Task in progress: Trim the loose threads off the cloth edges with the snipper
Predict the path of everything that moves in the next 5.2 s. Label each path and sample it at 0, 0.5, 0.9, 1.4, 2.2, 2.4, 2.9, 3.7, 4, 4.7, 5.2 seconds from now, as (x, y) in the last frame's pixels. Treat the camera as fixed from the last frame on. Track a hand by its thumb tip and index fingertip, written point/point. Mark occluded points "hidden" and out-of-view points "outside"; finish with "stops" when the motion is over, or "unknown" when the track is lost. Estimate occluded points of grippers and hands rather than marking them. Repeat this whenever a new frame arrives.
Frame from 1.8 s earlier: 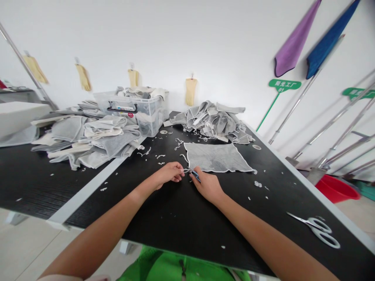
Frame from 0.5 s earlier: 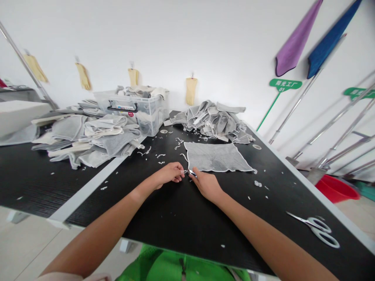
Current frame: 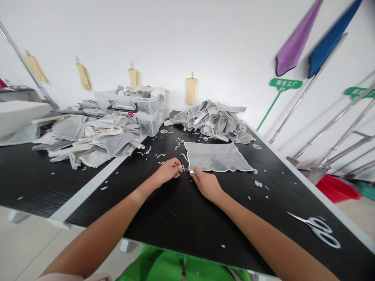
blue thread snipper: (193, 173) (194, 173) (195, 174) (193, 172) (196, 175) (197, 177) (199, 176) (192, 174) (190, 176) (190, 181) (190, 180)
left hand: (182, 168)/(181, 168) (183, 164)/(181, 165) (188, 169)/(185, 169) (187, 166)/(184, 167) (181, 162)/(179, 162) (180, 159)/(179, 160) (181, 156)/(180, 158) (186, 163)/(184, 164) stops
right hand: (192, 175)/(194, 174) (192, 175)/(195, 174) (192, 175)/(195, 174) (192, 175)/(194, 175) (194, 176)/(196, 175) (194, 177)/(196, 177) (195, 176)/(197, 176) (190, 177)/(192, 175) (189, 179)/(191, 176) (186, 183)/(189, 179) (186, 182)/(191, 182)

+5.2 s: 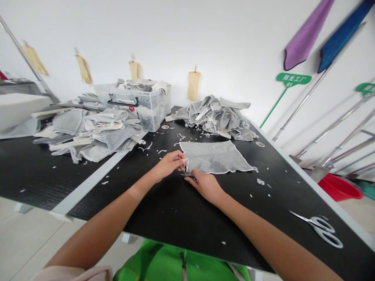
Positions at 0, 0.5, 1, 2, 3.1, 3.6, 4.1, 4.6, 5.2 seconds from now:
grey cloth with white edging: (214, 158) (214, 158) (214, 157) (212, 157) (206, 156) stops
blue thread snipper: (191, 176) (190, 176) (192, 176) (204, 169) (246, 161) (252, 163) (248, 164) (244, 165) (244, 166)
left hand: (187, 161)/(186, 161) (188, 160)/(186, 161) (175, 152)/(175, 153) (182, 165)/(182, 169) (237, 174)/(241, 170) (242, 171)/(242, 170) (236, 166)/(238, 166) (236, 164)/(237, 164) (242, 168)/(242, 165)
right hand: (187, 179)/(193, 178) (188, 178)/(191, 179) (188, 177)/(193, 178) (200, 168)/(203, 174) (247, 159)/(248, 171) (253, 162)/(255, 173) unknown

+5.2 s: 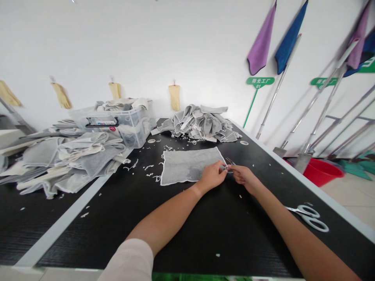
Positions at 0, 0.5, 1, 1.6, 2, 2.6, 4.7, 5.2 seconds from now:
left hand: (227, 170)/(227, 167) (224, 167)/(225, 170) (226, 170)/(225, 170) (224, 168)/(224, 167) (223, 166)/(224, 166) stops

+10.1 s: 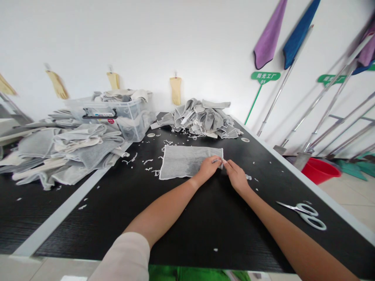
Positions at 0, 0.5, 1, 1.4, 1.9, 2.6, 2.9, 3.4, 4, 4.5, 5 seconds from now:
blue thread snipper: (224, 162) (224, 163) (224, 163) (224, 163) (224, 163) (223, 162) (223, 162) (226, 162) (232, 164) (228, 165) (249, 171)
right hand: (225, 161)/(228, 171) (225, 161)/(228, 171) (225, 162)/(228, 171) (225, 162)/(229, 171) (225, 162)/(229, 171) (225, 162)/(229, 171) (224, 161)/(228, 171) (228, 160)/(228, 170) (231, 166)/(235, 169) (231, 162)/(233, 161) (228, 163)/(226, 162)

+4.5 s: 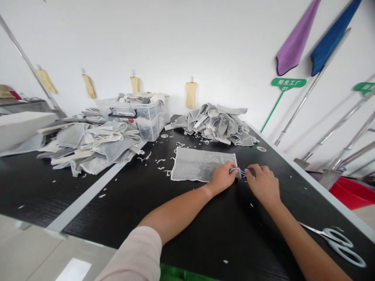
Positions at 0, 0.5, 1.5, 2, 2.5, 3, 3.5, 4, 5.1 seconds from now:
grey cloth with white edging: (203, 165) (203, 165) (226, 157) (232, 151) (238, 142) (235, 149) (218, 187) (210, 189) (212, 193)
blue thread snipper: (244, 173) (268, 184) stops
left hand: (237, 171)/(237, 168) (239, 172)/(240, 168) (197, 144)/(203, 145) (186, 131)/(188, 133) (184, 115)/(185, 115) (170, 112)/(172, 113) (166, 139)/(166, 140) (175, 148)/(176, 150) (164, 183)/(169, 186)
right hand: (247, 171)/(248, 170) (242, 172)/(241, 171) (274, 156)/(271, 154) (293, 133)/(292, 130) (315, 109)/(318, 106) (327, 126)/(323, 118) (286, 149)/(281, 152) (250, 161)/(249, 162) (262, 209)/(259, 210)

